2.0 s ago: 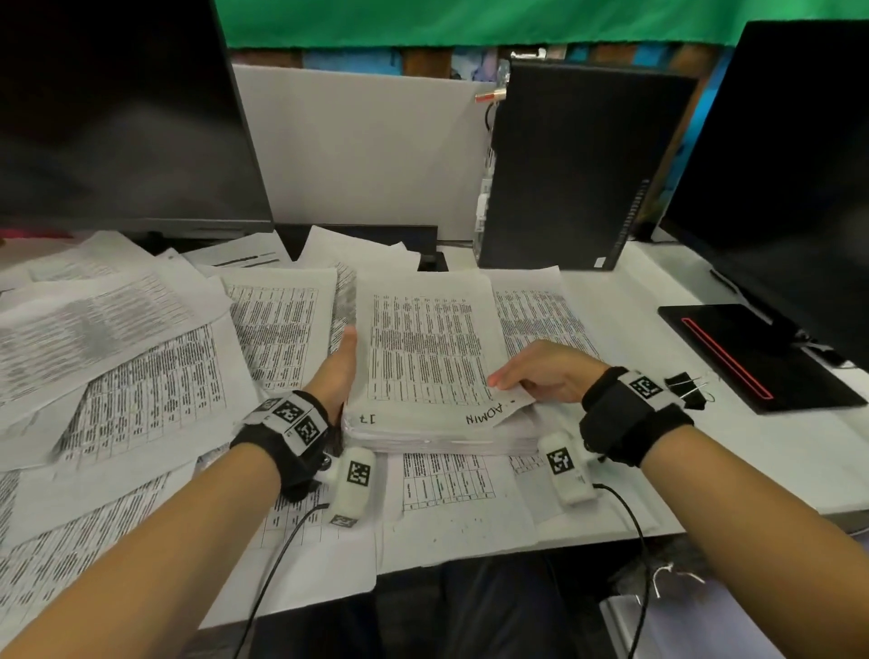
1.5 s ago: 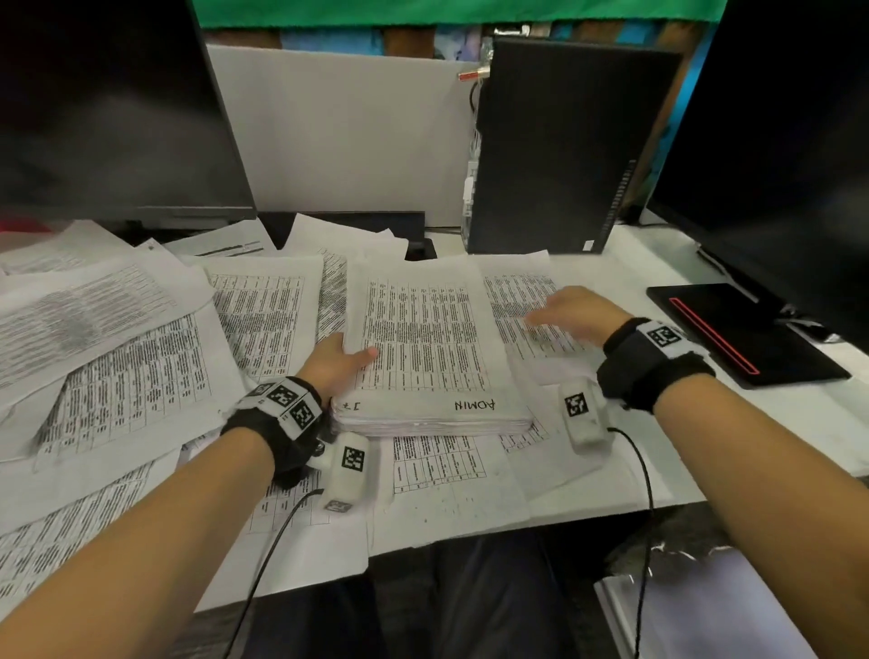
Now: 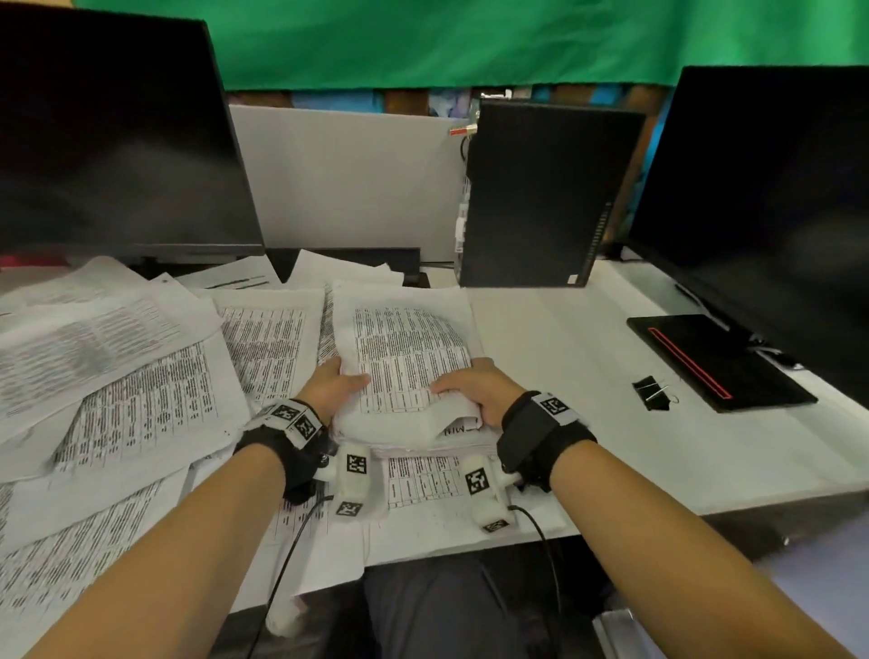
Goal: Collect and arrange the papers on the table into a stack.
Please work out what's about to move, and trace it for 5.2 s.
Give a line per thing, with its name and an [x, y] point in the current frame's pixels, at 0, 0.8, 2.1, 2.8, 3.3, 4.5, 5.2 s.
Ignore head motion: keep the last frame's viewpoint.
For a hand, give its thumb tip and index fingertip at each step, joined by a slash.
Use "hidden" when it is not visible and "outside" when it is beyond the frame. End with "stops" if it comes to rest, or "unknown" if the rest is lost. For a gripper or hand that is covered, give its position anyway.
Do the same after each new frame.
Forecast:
thick stack of printed papers: [405, 367] [440, 217] [622, 258] [519, 359] stops
bunch of printed table sheets: [424, 486] [424, 486] [429, 473] [417, 182] [284, 267] [255, 330] [211, 316]
left hand: [370, 377]/[364, 365] [381, 213]/[368, 190] [482, 405]/[506, 397] [374, 120]/[365, 130] [247, 326]/[240, 333] [208, 353]/[213, 366] [190, 347]/[221, 359]
right hand: [429, 393]/[442, 381] [484, 219]/[484, 193] [663, 263]/[674, 271] [507, 316]/[510, 308] [422, 367]/[433, 360] [368, 328]/[373, 334] [380, 345]/[402, 330]

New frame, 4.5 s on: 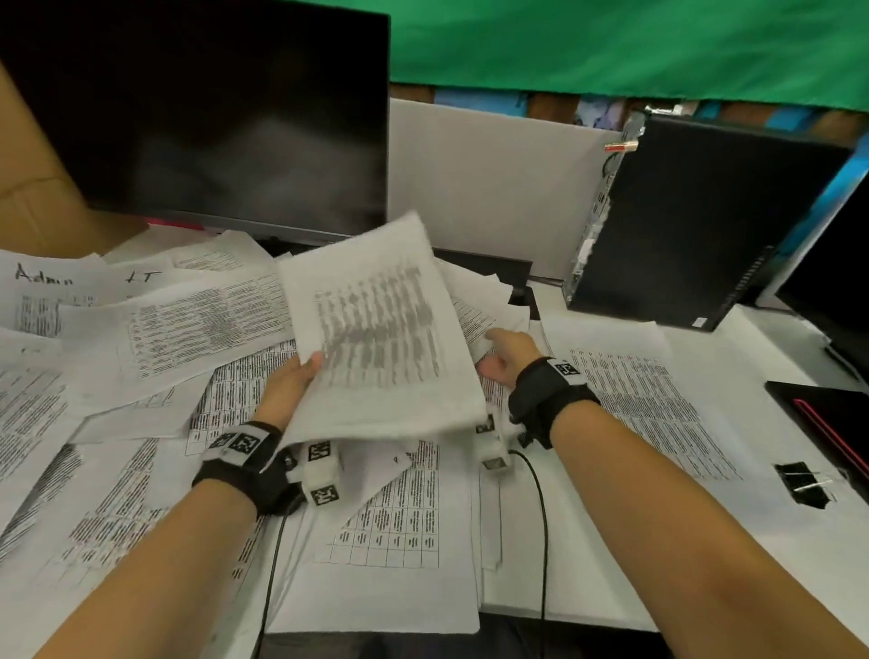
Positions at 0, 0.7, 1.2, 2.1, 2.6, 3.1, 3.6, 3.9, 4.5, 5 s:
bunch of printed table sheets: [377, 333] [345, 316] [358, 325] [421, 356] [433, 271] [424, 260] [442, 266] [398, 260] [385, 352] [376, 337]
printed sheet with grid table: [384, 516] [384, 516] [384, 516] [384, 516] [384, 516] [384, 516] [384, 516] [384, 516] [384, 516] [430, 461]
left hand: [330, 347]/[328, 357] [319, 340]/[340, 354] [329, 351]/[334, 367] [364, 346]/[350, 348] [374, 264]/[354, 234] [391, 149]/[416, 122] [397, 320]/[384, 306] [401, 341]/[388, 340] [327, 385]/[329, 393] [314, 376]/[315, 394]
right hand: [477, 344]/[479, 349] [489, 364]/[511, 351] [501, 354]/[509, 345] [481, 359]/[481, 363] [477, 274]/[474, 260] [455, 156]/[477, 155] [432, 289]/[442, 270] [427, 348]/[425, 331] [472, 378]/[481, 382] [474, 400]/[477, 386]

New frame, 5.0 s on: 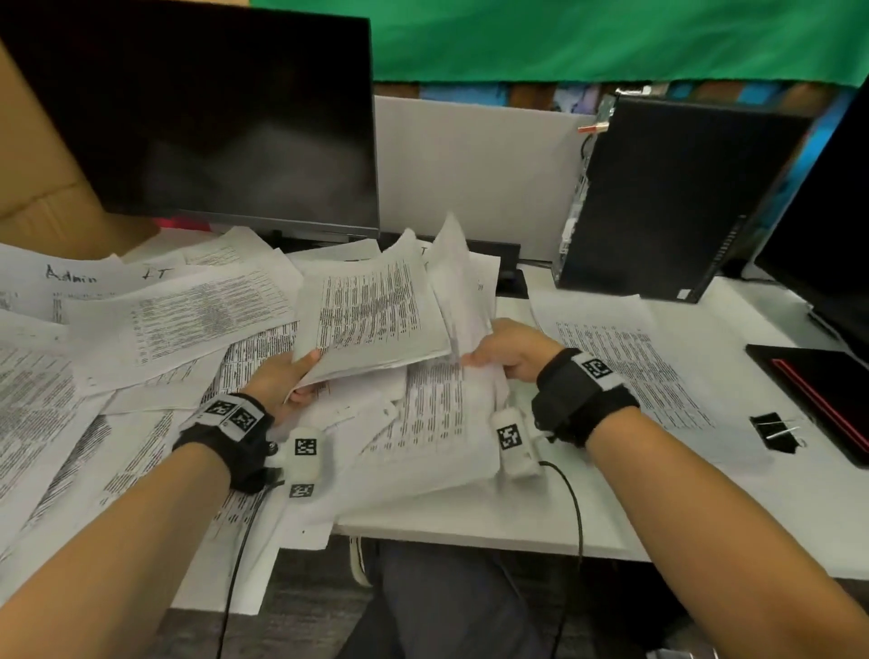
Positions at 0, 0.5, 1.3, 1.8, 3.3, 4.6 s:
bunch of printed table sheets: [369, 310] [537, 269] [605, 218] [597, 237] [679, 347] [618, 333]
printed sheet with grid table: [421, 414] [510, 405] hidden hidden hidden hidden
left hand: [316, 350]/[317, 366] [436, 321]/[438, 307] [523, 156]/[506, 133] [510, 227]/[508, 201] [557, 356]/[553, 339] [433, 354]/[391, 332]
right hand: [462, 364]/[466, 354] [574, 314]/[559, 309] [565, 194]/[566, 175] [540, 230]/[549, 219] [670, 371]/[680, 362] [462, 334]/[467, 335]

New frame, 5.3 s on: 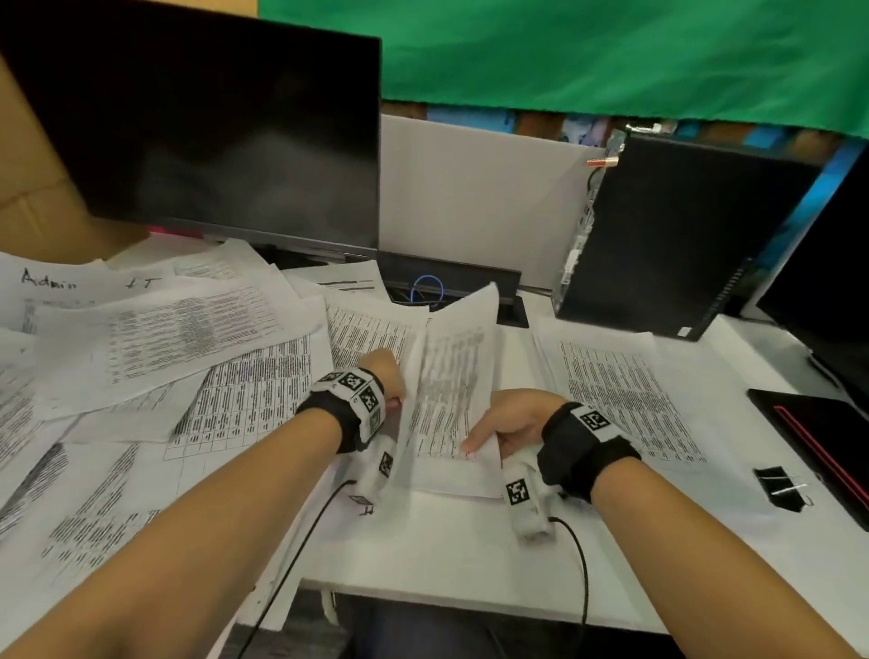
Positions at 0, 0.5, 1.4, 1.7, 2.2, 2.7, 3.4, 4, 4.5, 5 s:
printed sheet marked IT: [451, 387] [445, 390] [442, 390] [443, 379] [486, 359] [433, 71] hidden hidden hidden hidden
bunch of densely printed sheets: [367, 340] [362, 335] [373, 338] [378, 341] [443, 376] [496, 273] [479, 278] [396, 334] [386, 343] [413, 333]
faintly printed table sheet: [183, 333] [183, 333] [183, 333] [183, 333] [183, 333] [183, 333] [183, 333] [153, 322] [200, 307] [369, 295]
left hand: [397, 398]/[393, 395] [415, 325]/[412, 344] [428, 391]/[383, 357] [427, 365]/[417, 377] [457, 361]/[466, 378] [427, 196]/[403, 180] [434, 358]/[432, 335] [259, 334]/[231, 307] [223, 327]/[222, 335] [405, 323]/[391, 327]
right hand: [473, 452]/[461, 443] [473, 344]/[427, 368] [451, 394]/[440, 397] [425, 410]/[421, 399] [464, 388]/[468, 383] [544, 283]/[545, 251] [478, 349]/[477, 324] [413, 373]/[417, 367] [408, 373]/[410, 365] [400, 389]/[396, 383]

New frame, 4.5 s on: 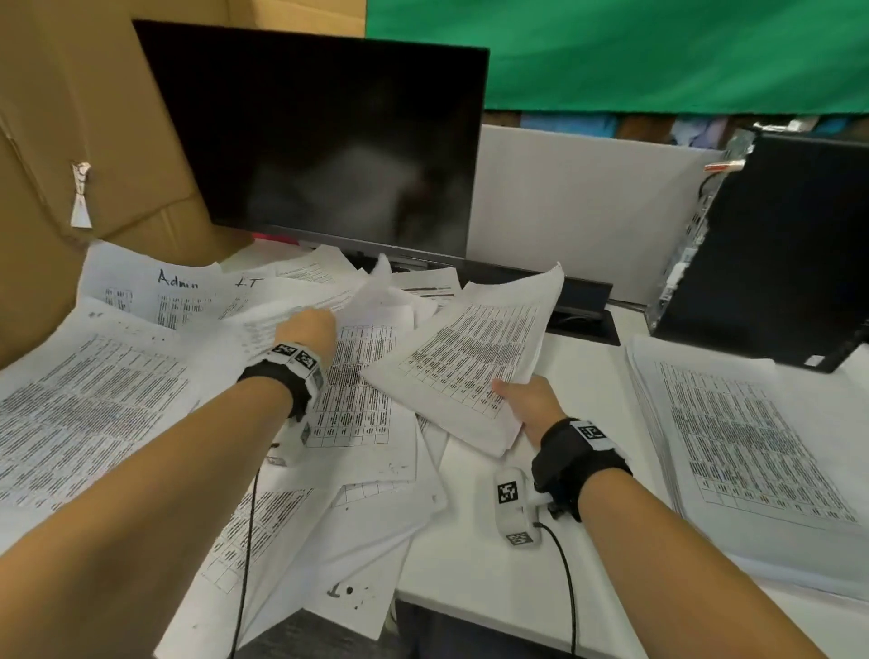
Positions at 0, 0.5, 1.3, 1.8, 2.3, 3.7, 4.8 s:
bunch of densely printed sheets: [472, 353] [502, 346] [469, 372] [456, 369] [470, 369] [481, 435] [463, 379]
faintly printed table sheet: [306, 310] [462, 305] [472, 355] [457, 360] [470, 359] hidden hidden
boldly printed table sheet: [353, 387] [353, 387] [353, 387] [353, 387] hidden hidden [290, 447]
printed sheet with handwritten IT: [251, 288] [251, 288] [251, 288] [268, 320] [374, 312] [470, 312] [464, 400]
left hand: [322, 329]/[319, 337] [493, 334]/[477, 337] [400, 350]/[391, 358] [324, 362]/[294, 344] [403, 330]/[405, 326] [411, 265]/[403, 261] [257, 411]/[223, 406]
right hand: [492, 385]/[493, 377] [486, 402]/[479, 395] [500, 357]/[505, 359] [497, 396]/[497, 380] [502, 392]/[499, 374] [498, 399]/[496, 389] [499, 396]/[500, 380]

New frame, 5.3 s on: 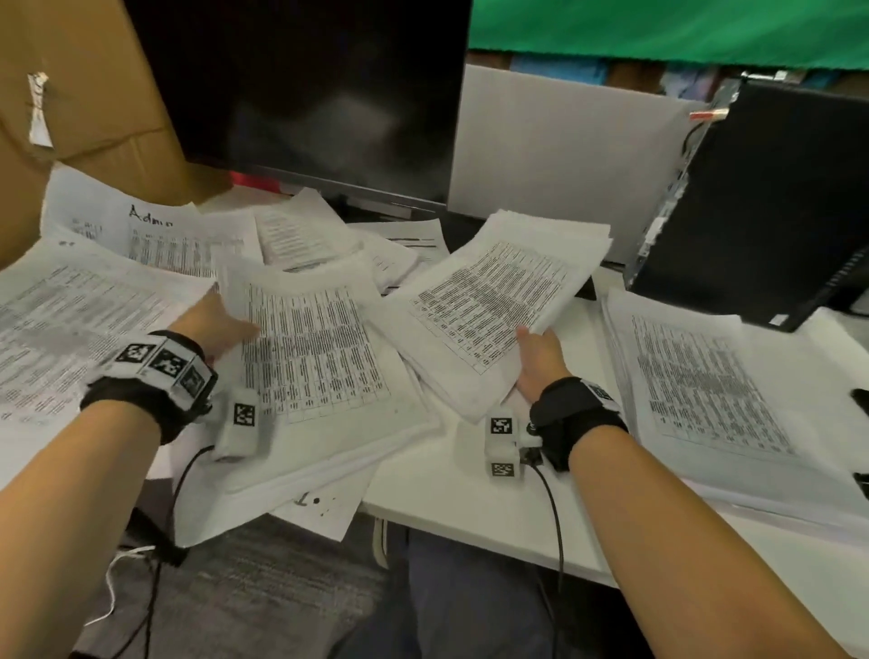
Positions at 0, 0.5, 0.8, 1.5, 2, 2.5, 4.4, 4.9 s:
bunch of densely printed sheets: [489, 302] [568, 280] [539, 229] [588, 236] [581, 238] [580, 255] [701, 372] [701, 372]
boldly printed table sheet: [310, 353] [433, 189] [526, 213] hidden hidden hidden hidden hidden
left hand: [263, 329]/[233, 313] [392, 152]/[394, 127] [478, 179]/[468, 154] [528, 121]/[503, 111] [561, 104]/[544, 82] [548, 271]/[531, 248] unknown
right hand: [517, 333]/[518, 321] [577, 302]/[587, 291] [625, 265]/[617, 247] [654, 231]/[660, 199] [687, 169]/[678, 160] [613, 253]/[614, 244] [448, 325]/[450, 331] [429, 323]/[433, 315]

